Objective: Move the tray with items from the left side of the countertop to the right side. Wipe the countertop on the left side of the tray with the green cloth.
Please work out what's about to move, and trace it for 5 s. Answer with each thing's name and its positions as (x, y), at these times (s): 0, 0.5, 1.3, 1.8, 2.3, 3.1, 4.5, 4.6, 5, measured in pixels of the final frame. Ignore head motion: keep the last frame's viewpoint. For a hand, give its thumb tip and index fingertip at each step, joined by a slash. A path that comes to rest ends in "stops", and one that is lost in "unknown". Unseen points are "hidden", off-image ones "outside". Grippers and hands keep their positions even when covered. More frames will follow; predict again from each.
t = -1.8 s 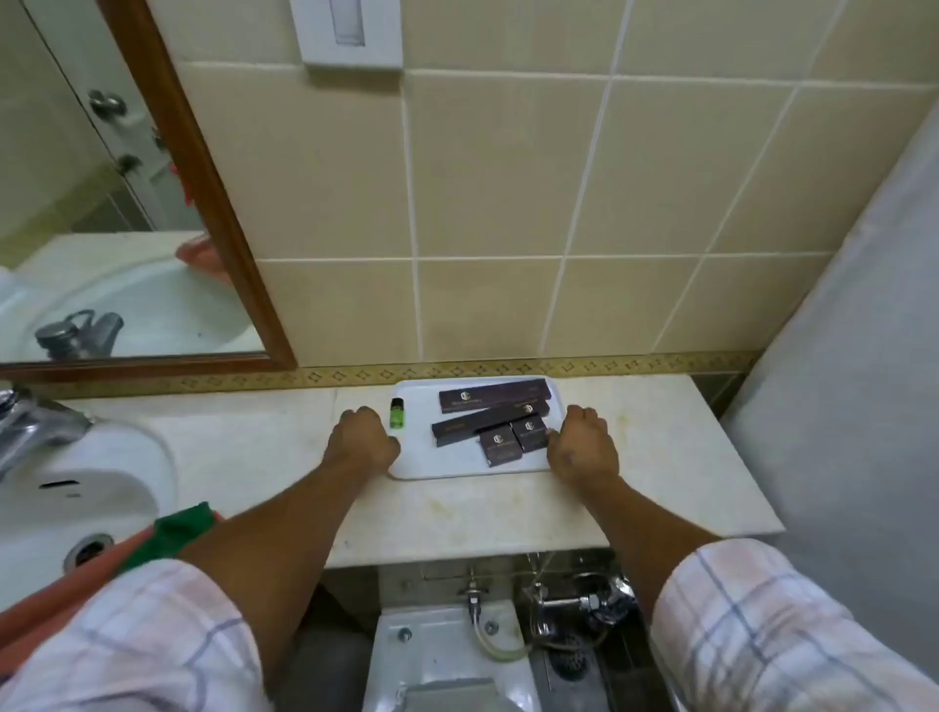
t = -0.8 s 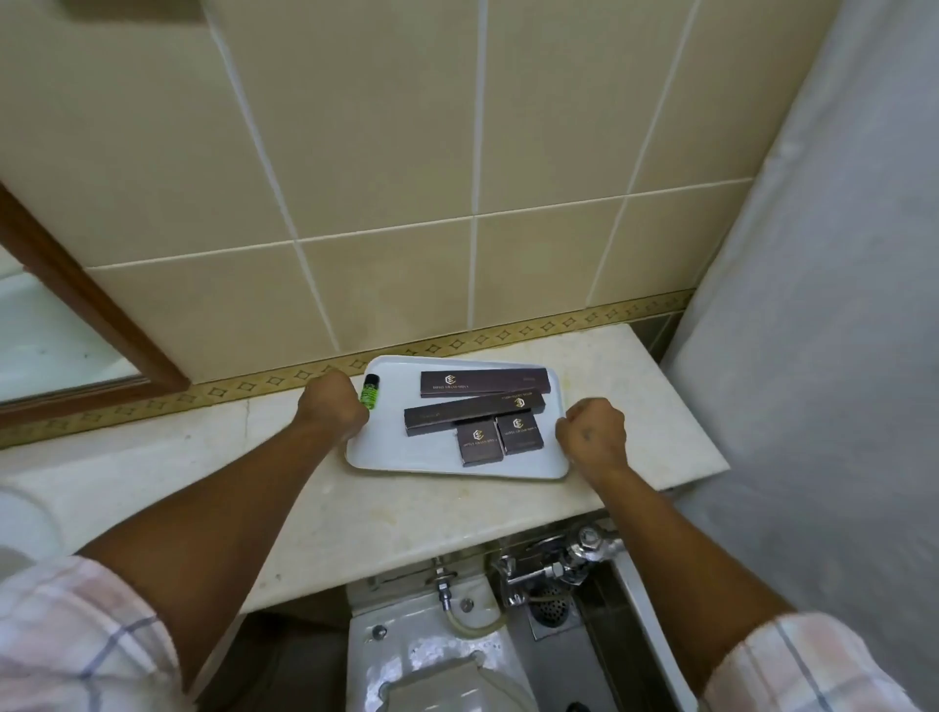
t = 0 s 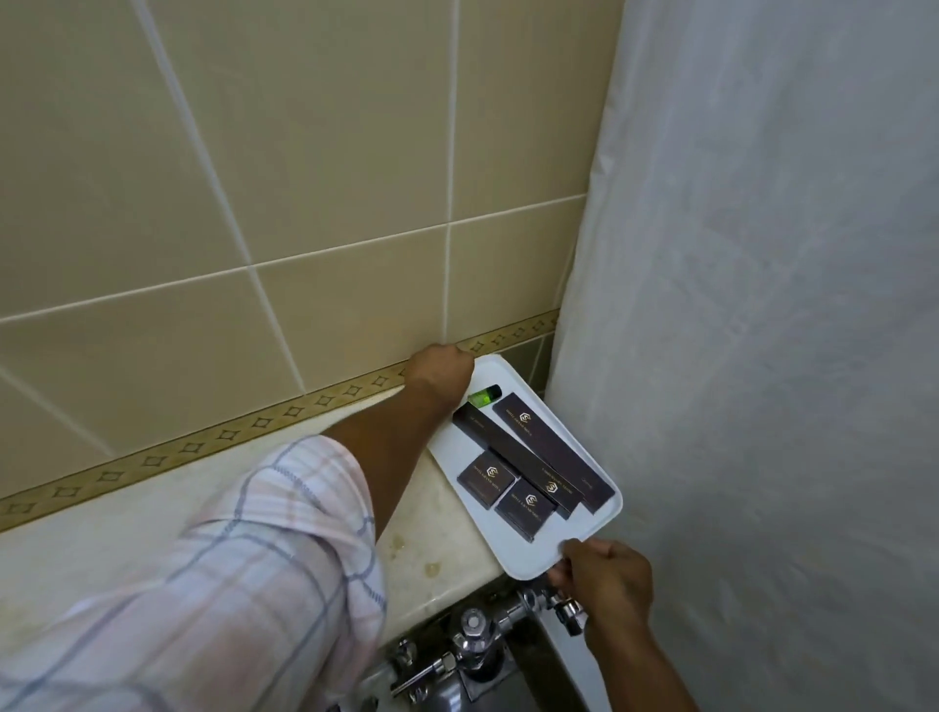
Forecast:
white tray with toiletries: (522, 464) (520, 461) hidden hidden (477, 469) stops
green cloth: hidden hidden outside outside outside (91, 626) (242, 583) (180, 634) (367, 561)
left hand: (445, 371)/(450, 369) (434, 391)/(438, 375) outside outside outside outside outside/(2, 561) outside outside/(13, 562)
right hand: (563, 552)/(568, 552) (575, 520)/(607, 537) outside outside outside outside (102, 655)/(137, 575) outside/(56, 634) (308, 581)/(306, 525)

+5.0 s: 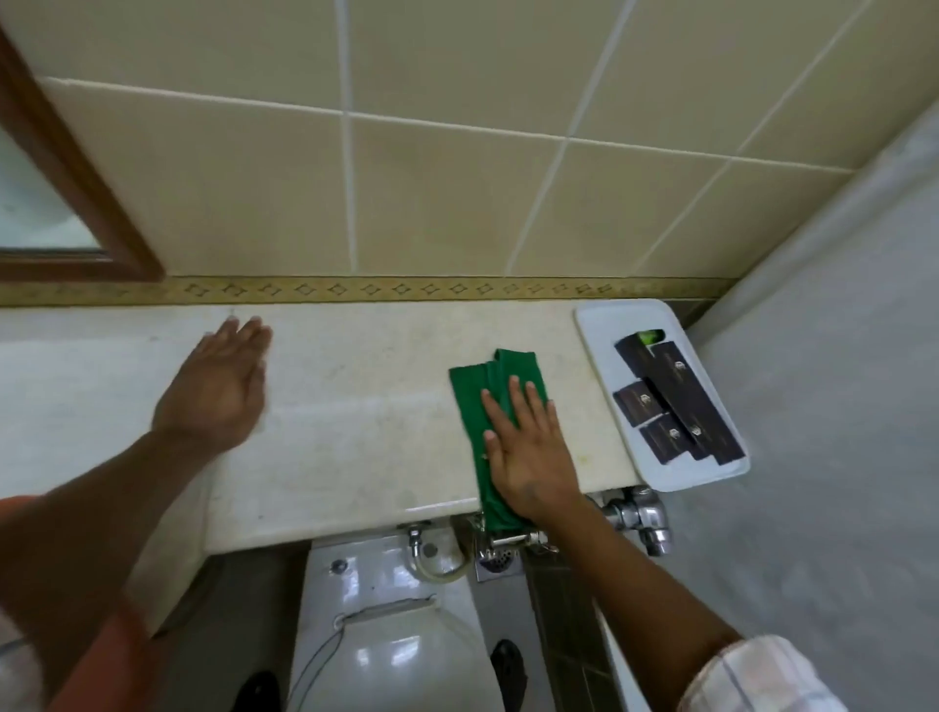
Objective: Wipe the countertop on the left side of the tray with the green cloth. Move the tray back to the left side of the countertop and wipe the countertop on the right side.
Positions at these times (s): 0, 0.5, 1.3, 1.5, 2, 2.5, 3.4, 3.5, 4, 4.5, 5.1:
white tray with toiletries: (660, 393) (660, 393) (660, 393) (660, 393) (660, 393) (660, 393) (660, 393) (660, 393) (668, 394) (668, 397) (555, 378)
green cloth: (502, 436) (542, 377) (541, 387) (507, 365) (341, 447) (331, 439) (154, 413) (161, 415) (230, 359) stops
left hand: (261, 365)/(263, 331) (268, 362)/(266, 330) (273, 362)/(271, 328) (264, 361)/(265, 327) (256, 360)/(260, 327) (258, 361)/(265, 326) (204, 346)/(180, 329) (206, 345)/(181, 335) (558, 310)/(549, 297) (608, 299)/(606, 294) (428, 347)/(420, 336)
right hand: (491, 431)/(490, 387) (526, 374)/(523, 338) (521, 380)/(521, 344) (487, 352)/(498, 320) (337, 444)/(341, 393) (313, 436)/(332, 385) (190, 469)/(209, 455) (207, 475)/(231, 458) (692, 461)/(703, 466) (706, 480)/(709, 490) (651, 406)/(656, 416)

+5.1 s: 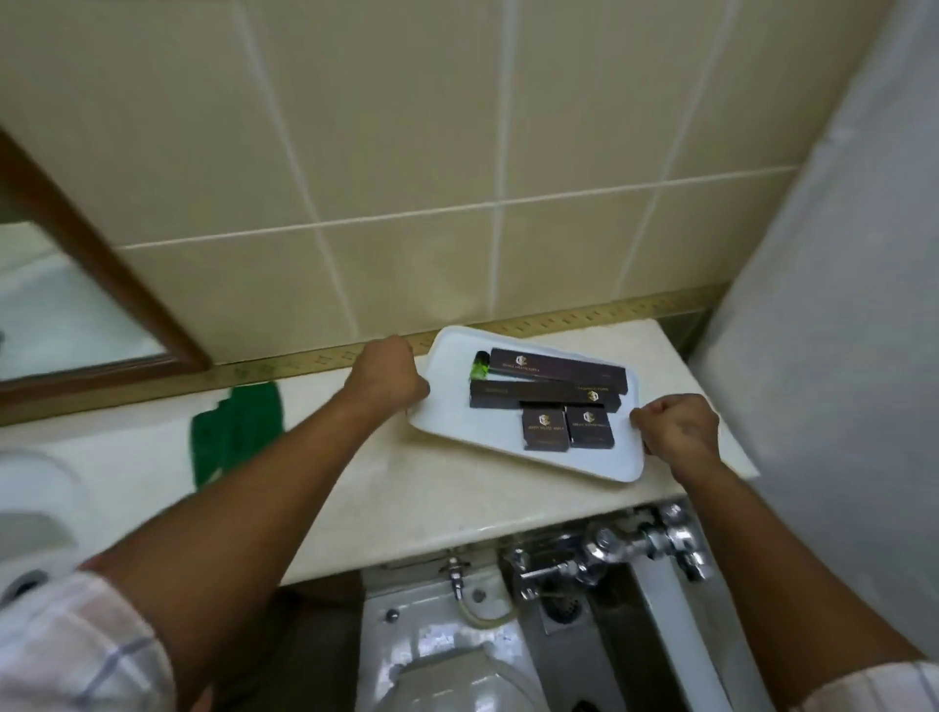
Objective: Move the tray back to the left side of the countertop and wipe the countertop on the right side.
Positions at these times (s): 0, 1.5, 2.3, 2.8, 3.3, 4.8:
white tray with toiletries: (531, 404) (410, 399) stops
green cloth: (235, 433) (198, 475) (606, 432) (590, 421) (555, 371) (636, 359)
left hand: (413, 392)/(402, 384) (237, 421)/(213, 420) (577, 382)/(564, 370) (523, 491)/(548, 463) stops
right hand: (634, 418)/(639, 426) (234, 523)/(252, 526) (623, 477)/(644, 492) (566, 411)/(567, 384) (547, 362)/(545, 339) (624, 357)/(624, 332)

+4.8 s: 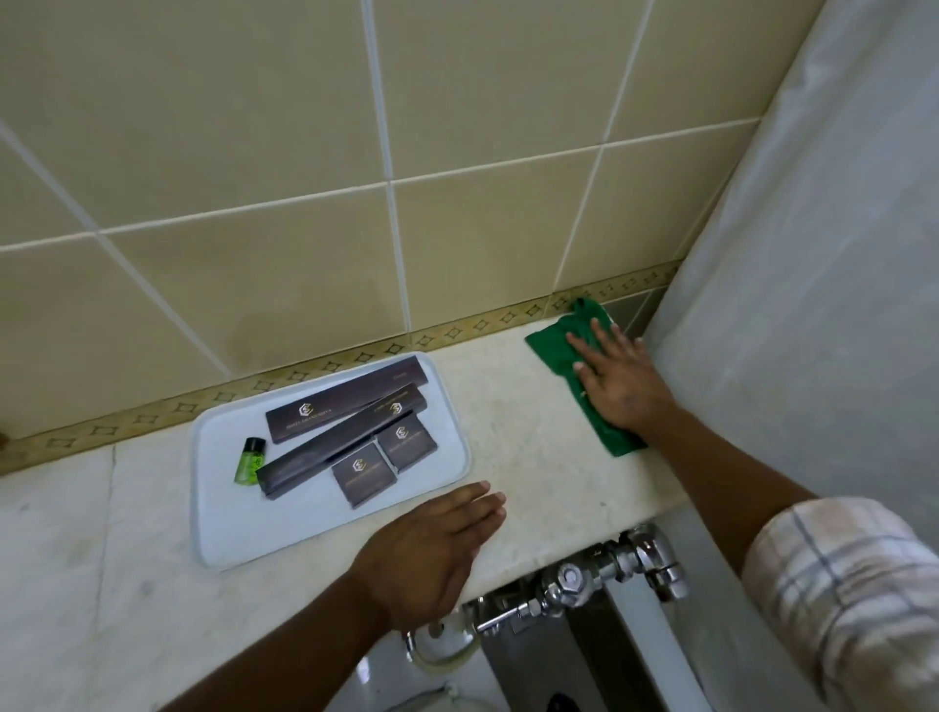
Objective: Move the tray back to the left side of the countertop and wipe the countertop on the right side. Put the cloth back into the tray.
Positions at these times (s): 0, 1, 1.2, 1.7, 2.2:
green cloth: (596, 374) (624, 460) (625, 451) outside outside
left hand: (476, 554)/(501, 510) (617, 413)/(589, 385) (614, 410)/(581, 387) outside outside
right hand: (578, 361)/(575, 331) (635, 507)/(638, 516) (662, 486)/(675, 495) outside outside

